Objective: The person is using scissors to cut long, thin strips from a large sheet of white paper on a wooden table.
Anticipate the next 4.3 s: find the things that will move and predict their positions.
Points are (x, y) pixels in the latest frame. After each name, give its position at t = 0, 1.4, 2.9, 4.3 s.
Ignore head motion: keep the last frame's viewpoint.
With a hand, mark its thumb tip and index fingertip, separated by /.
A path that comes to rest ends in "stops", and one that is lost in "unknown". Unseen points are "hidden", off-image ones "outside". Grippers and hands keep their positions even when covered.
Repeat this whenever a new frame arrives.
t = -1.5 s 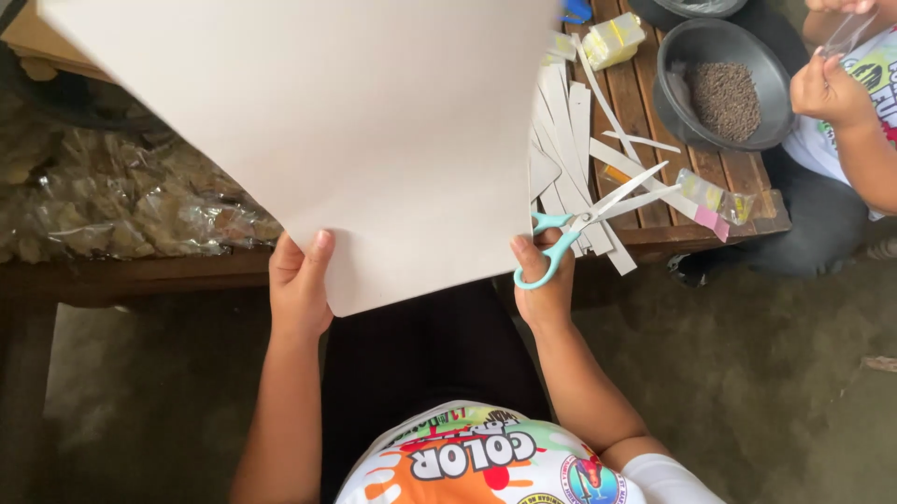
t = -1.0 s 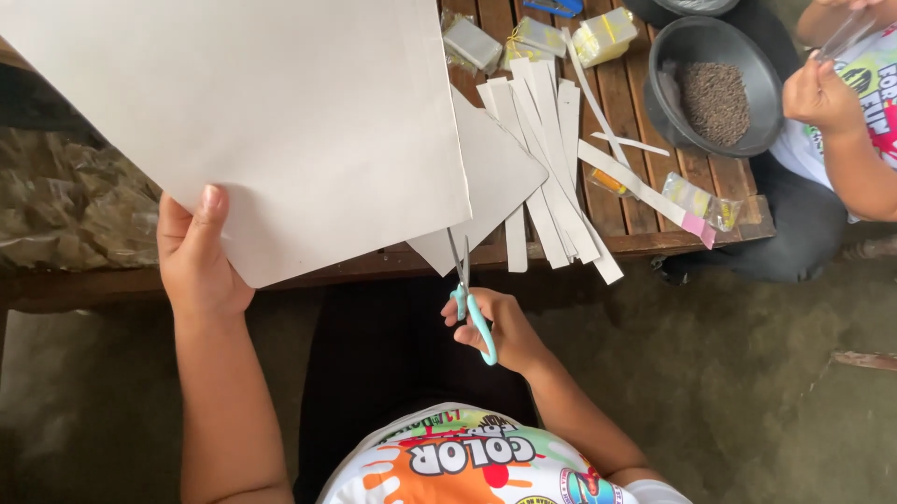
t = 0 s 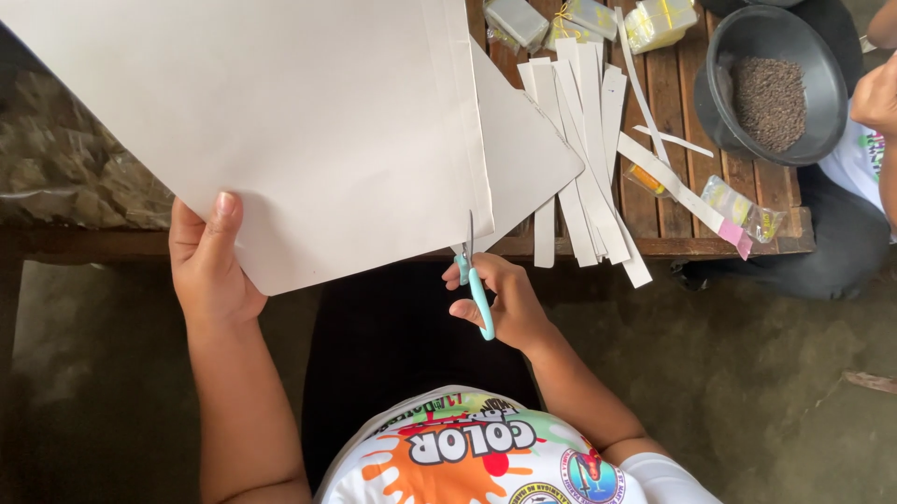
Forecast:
large white paper sheet: (301, 119) (309, 132) (320, 127) (350, 127)
left hand: (222, 197)/(220, 179) (222, 200)/(222, 170) (231, 184)/(228, 157) (262, 181)/(262, 166)
right hand: (442, 312)/(448, 283) (449, 326)/(449, 288) (443, 332)/(443, 292) (438, 297)/(455, 298)

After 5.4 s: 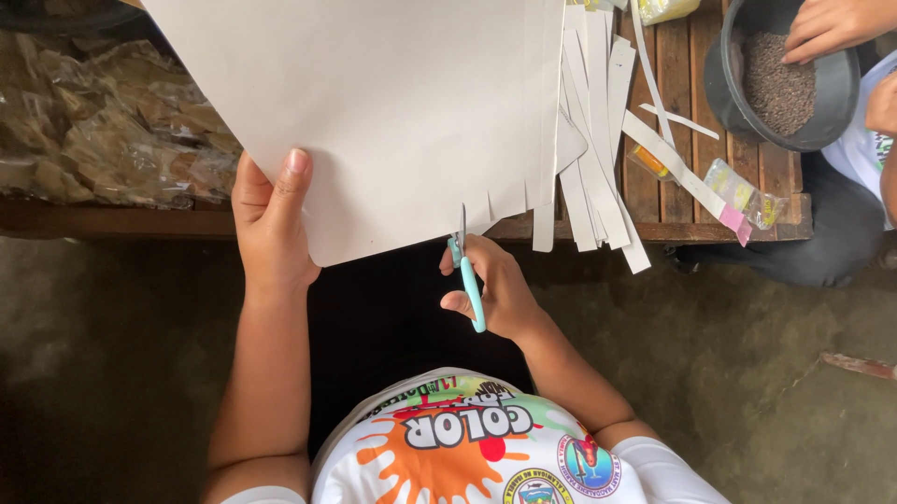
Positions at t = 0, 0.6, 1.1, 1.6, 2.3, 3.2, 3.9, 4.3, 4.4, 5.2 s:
large white paper sheet: (381, 101) (340, 96) (322, 107) (338, 111) (327, 112) (329, 111) (365, 125) (364, 126) (364, 125) (368, 137)
light blue scissors: (462, 255) (454, 254) (489, 246) (494, 231) (486, 231) (484, 229) (507, 238) (506, 245) (506, 245) (501, 231)
left hand: (291, 151)/(295, 140) (246, 147)/(237, 126) (234, 166)/(229, 147) (265, 172)/(266, 160) (259, 181)/(262, 174) (303, 190)/(271, 169) (343, 218)/(317, 202) (341, 218)/(314, 203) (340, 220)/(313, 203) (333, 223)/(309, 205)
right hand: (435, 306)/(442, 270) (445, 321)/(447, 282) (491, 308)/(463, 277) (481, 285)/(461, 268) (459, 267)/(468, 272) (457, 262)/(477, 286) (475, 259)/(493, 280) (475, 258)/(490, 280) (477, 262)/(491, 281) (469, 257)/(490, 279)

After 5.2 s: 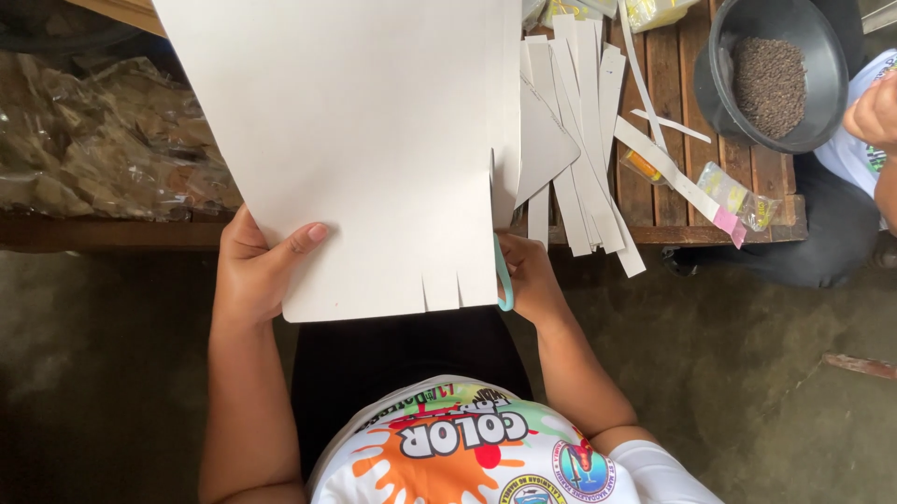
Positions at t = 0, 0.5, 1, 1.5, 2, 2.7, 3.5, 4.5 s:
large white paper sheet: (360, 140) (357, 137) (353, 136) (380, 150) (378, 151) (395, 157) (400, 162) (401, 166)
light blue scissors: (495, 231) (496, 224) (495, 223) (509, 202) (513, 190) (519, 175) (522, 183) (524, 162)
left hand: (327, 227)/(304, 209) (334, 235)/(314, 221) (335, 236)/(315, 223) (354, 254)/(337, 242) (352, 256)/(335, 242) (359, 266)/(345, 251) (361, 272)/(347, 258) (361, 278)/(350, 265)
right hand: (463, 257)/(485, 279) (468, 242)/(494, 282) (473, 258)/(471, 233) (482, 228)/(517, 267) (478, 230)/(508, 272) (479, 217)/(518, 252) (485, 212)/(516, 249) (494, 193)/(504, 220)

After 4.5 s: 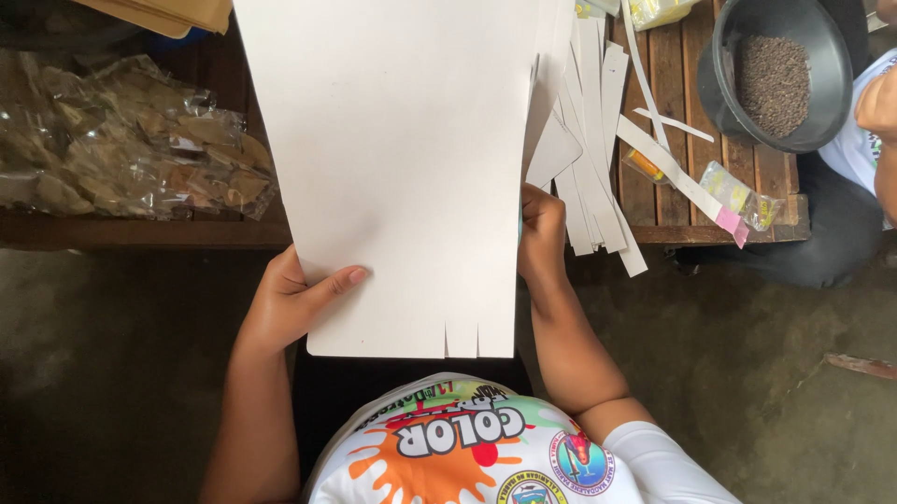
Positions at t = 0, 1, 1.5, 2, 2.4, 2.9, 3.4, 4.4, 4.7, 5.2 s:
large white paper sheet: (401, 165) (406, 172) (414, 183) (384, 155) (251, 118) (262, 120) (292, 121) (311, 136) (313, 136) (298, 130)
light blue scissors: (524, 161) (531, 140) (537, 133) (573, 106) (586, 208) (459, 271) (464, 266) (455, 283) (459, 284) (462, 270)
left hand: (360, 278)/(349, 265) (362, 286)/(352, 275) (366, 290)/(358, 278) (356, 267)/(343, 245) (273, 199)/(246, 180) (265, 196)/(230, 172) (301, 219)/(281, 203) stops
right hand: (495, 192)/(504, 220) (502, 171)/(513, 219) (511, 155)/(523, 199) (538, 139)/(526, 161) (538, 256)/(521, 197) (450, 331)/(445, 300) (467, 321)/(446, 303) (481, 344)/(440, 325) (486, 346)/(443, 328) (484, 325)/(440, 315)

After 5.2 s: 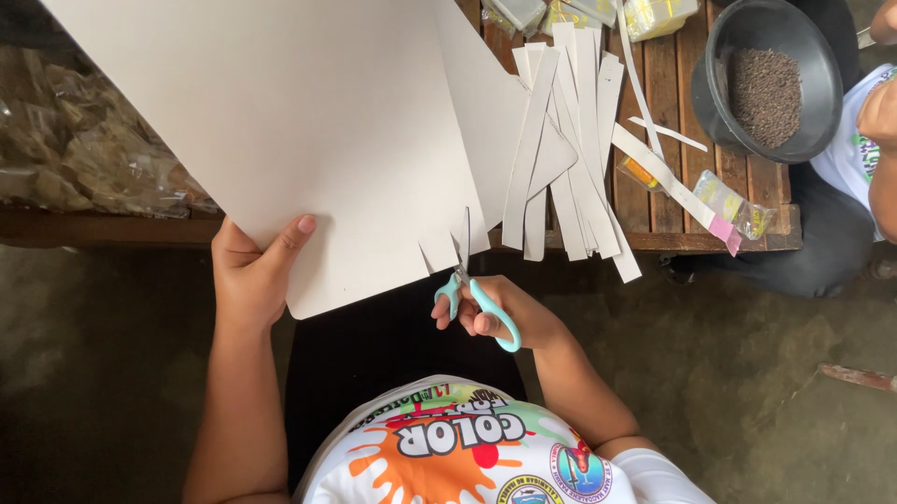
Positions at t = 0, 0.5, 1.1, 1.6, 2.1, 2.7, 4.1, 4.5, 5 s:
large white paper sheet: (308, 133) (322, 133) (320, 138) (321, 139) (313, 139) (310, 137) (335, 147) (336, 148) (374, 164)
light blue scissors: (464, 273) (464, 266) (471, 266) (470, 270) (469, 264) (468, 261) (480, 250) (471, 251) (483, 241)
left hand: (307, 221)/(287, 204) (322, 229)/(303, 213) (326, 237)/(308, 221) (325, 239)/(309, 225) (324, 240)/(307, 226) (324, 239)/(305, 222) (344, 250)/(333, 243) (334, 248)/(321, 239) (355, 268)/(342, 251)
right hand: (485, 326)/(441, 318) (471, 319)/(437, 308) (447, 316)/(451, 295) (440, 305)/(451, 289) (444, 296)/(461, 302) (440, 287)/(463, 306) (446, 279)/(467, 306) (452, 295)/(476, 316) (452, 284)/(487, 298)

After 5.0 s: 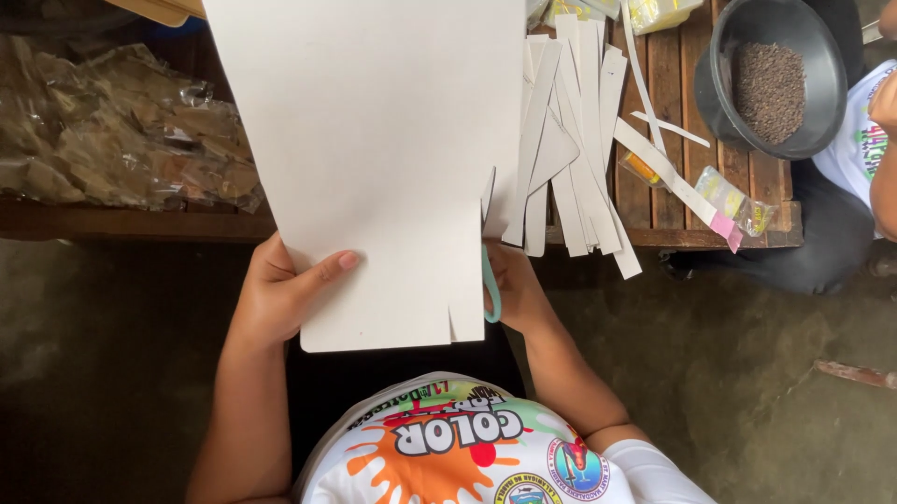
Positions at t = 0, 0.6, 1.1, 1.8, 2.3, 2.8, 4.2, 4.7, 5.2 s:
large white paper sheet: (371, 157) (381, 162) (377, 158) (397, 169) (396, 169) (437, 182) (439, 190) (429, 188) (387, 163)
light blue scissors: (484, 235) (494, 225) (492, 222) (503, 201) (504, 211) (537, 194) (536, 170) (526, 176) (538, 124)
white paper strip: hidden hidden hidden hidden hidden hidden (562, 103) (556, 94) (500, 168)
left hand: (353, 263)/(339, 246) (365, 271)/(354, 259) (364, 270)/(353, 258) (374, 284)/(368, 271) (375, 285)/(368, 274) (393, 306)/(392, 291) (394, 305)/(395, 294) (391, 299)/(392, 287) (377, 274)/(367, 257)
right hand: (452, 279)/(487, 293) (465, 252)/(510, 283) (458, 250)/(491, 273) (471, 237)/(478, 239) (474, 236)/(478, 234) (500, 214)/(508, 246) (510, 189)/(525, 224) (498, 178)/(512, 212) (505, 157)/(502, 184)

